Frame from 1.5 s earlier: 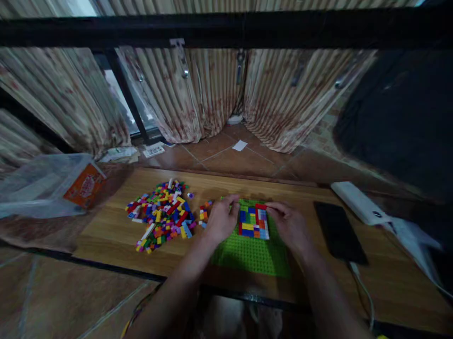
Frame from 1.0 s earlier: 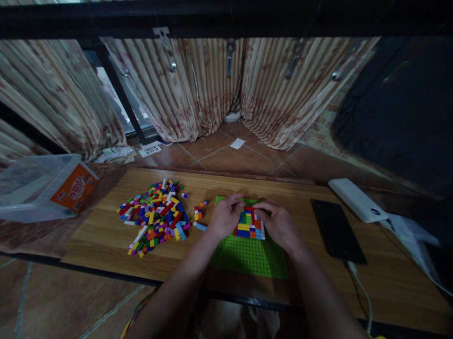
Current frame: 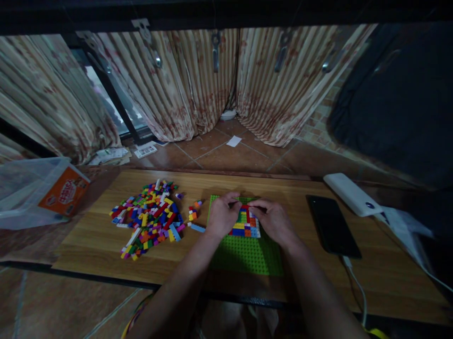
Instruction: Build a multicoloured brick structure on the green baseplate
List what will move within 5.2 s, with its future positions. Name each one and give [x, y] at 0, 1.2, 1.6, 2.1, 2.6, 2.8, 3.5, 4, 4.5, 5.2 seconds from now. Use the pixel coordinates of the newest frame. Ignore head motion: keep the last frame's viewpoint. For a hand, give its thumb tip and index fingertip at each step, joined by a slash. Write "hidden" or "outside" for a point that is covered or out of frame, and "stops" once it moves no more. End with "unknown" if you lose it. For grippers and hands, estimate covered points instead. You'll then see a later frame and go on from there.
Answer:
left hand: [239, 204]/[241, 197] [234, 201]/[241, 197] [235, 206]/[241, 200] [239, 211]/[244, 204] [239, 211]/[243, 205] [239, 211]/[244, 205] [236, 208]/[244, 205] [239, 213]/[244, 206] stops

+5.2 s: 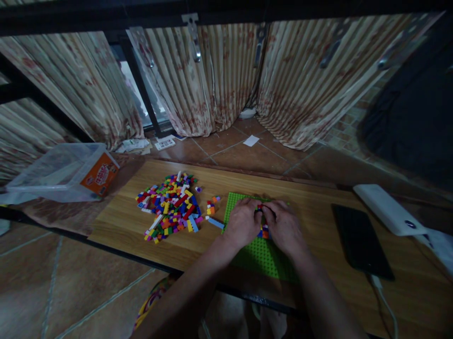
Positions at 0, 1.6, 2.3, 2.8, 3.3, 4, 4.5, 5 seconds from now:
long light blue brick: [216, 223] [216, 223] [216, 223] [216, 223] [211, 221] [270, 211] stops
right hand: [264, 207]/[259, 208] [270, 209]/[266, 204] [277, 204]/[270, 201] [277, 204]/[271, 203] [218, 229]/[212, 228] [273, 215]/[269, 211] [275, 212]/[268, 212] [276, 213]/[272, 209]

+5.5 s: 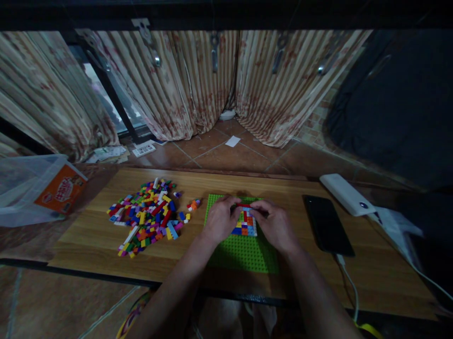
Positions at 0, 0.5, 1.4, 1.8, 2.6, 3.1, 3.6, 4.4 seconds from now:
long light blue brick: [246, 209] [256, 209] [254, 212] [253, 212] [253, 214] stops
left hand: [240, 208]/[243, 203] [234, 210]/[235, 201] [234, 213]/[235, 203] [235, 213]/[235, 204] [235, 213]/[235, 203] [204, 200]/[206, 193] [183, 205]/[191, 200] [202, 200]/[206, 202]
right hand: [254, 210]/[250, 209] [260, 214]/[258, 207] [250, 220]/[252, 207] [249, 221]/[251, 209] [250, 222]/[250, 210] [249, 223]/[249, 209] [250, 220]/[252, 206] [265, 198]/[264, 199]

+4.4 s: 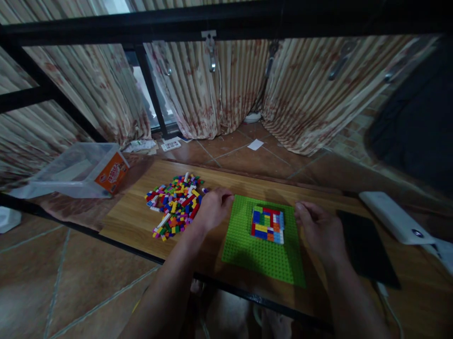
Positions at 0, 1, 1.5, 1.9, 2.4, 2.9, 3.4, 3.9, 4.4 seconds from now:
long dark blue brick: hidden hidden hidden [199, 204] [199, 201] [234, 206] [289, 214] [302, 214] [296, 215]
left hand: [231, 197]/[234, 200] [221, 211]/[227, 212] [228, 196]/[238, 199] unknown
right hand: [297, 205]/[294, 206] [289, 209]/[289, 210] [244, 216]/[243, 211] [203, 203]/[206, 201] [204, 200]/[207, 198] unknown

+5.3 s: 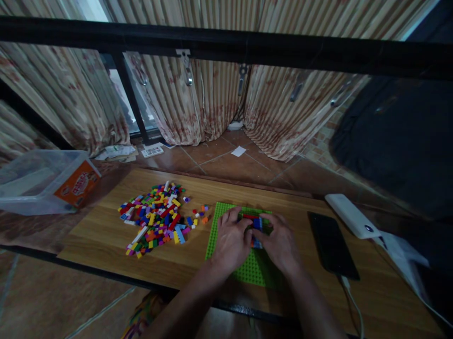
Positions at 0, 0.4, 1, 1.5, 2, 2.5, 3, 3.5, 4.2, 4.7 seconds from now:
small lilac brick: [185, 199] [185, 199] [185, 199] [185, 199] [185, 199] [200, 204] [218, 211] [243, 220] [244, 222] [257, 217]
left hand: [248, 231]/[254, 226] [250, 232]/[255, 227] [255, 236]/[258, 226] [250, 231]/[255, 225] [226, 211]/[231, 205] [189, 200]/[194, 194] [196, 202]/[201, 197] [244, 223]/[245, 209] [243, 225]/[242, 216] [219, 210]/[221, 207]
right hand: [255, 227]/[258, 215] [260, 220]/[261, 215] [258, 219]/[256, 218] [271, 213]/[262, 218] [267, 217]/[263, 219] [260, 220]/[261, 219] [260, 219]/[261, 218] [243, 227]/[239, 215] [245, 227]/[240, 218] [257, 222]/[255, 212]

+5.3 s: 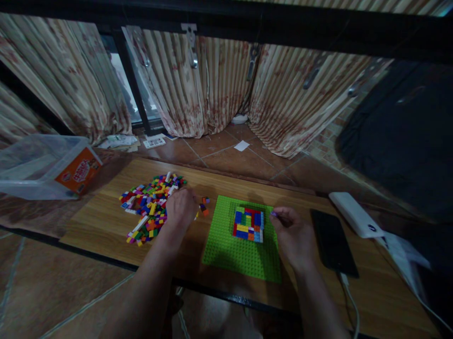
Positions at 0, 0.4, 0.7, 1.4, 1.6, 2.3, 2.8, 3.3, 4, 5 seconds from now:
small lilac brick: [273, 215] [255, 216] [254, 216] [253, 215] [252, 215] [247, 211] [253, 215] hidden hidden hidden
small orange brick: hidden hidden hidden [206, 213] [206, 213] [206, 213] [217, 211] [229, 209] [252, 212] [248, 212]
left hand: [192, 199]/[194, 201] [205, 195]/[208, 197] [234, 210]/[239, 206] [239, 213]/[244, 206] [239, 213]/[244, 206] [237, 215]/[244, 207] [205, 210]/[211, 208] [231, 210]/[232, 206] [238, 211]/[238, 205] [238, 217]/[242, 211]
right hand: [271, 214]/[271, 212] [255, 217]/[251, 213] [251, 215]/[247, 216] [258, 206]/[258, 203] [255, 208]/[255, 205] [254, 210]/[247, 208] [271, 202]/[261, 203] [255, 214]/[250, 207] [252, 214]/[248, 210] [249, 213]/[246, 209]

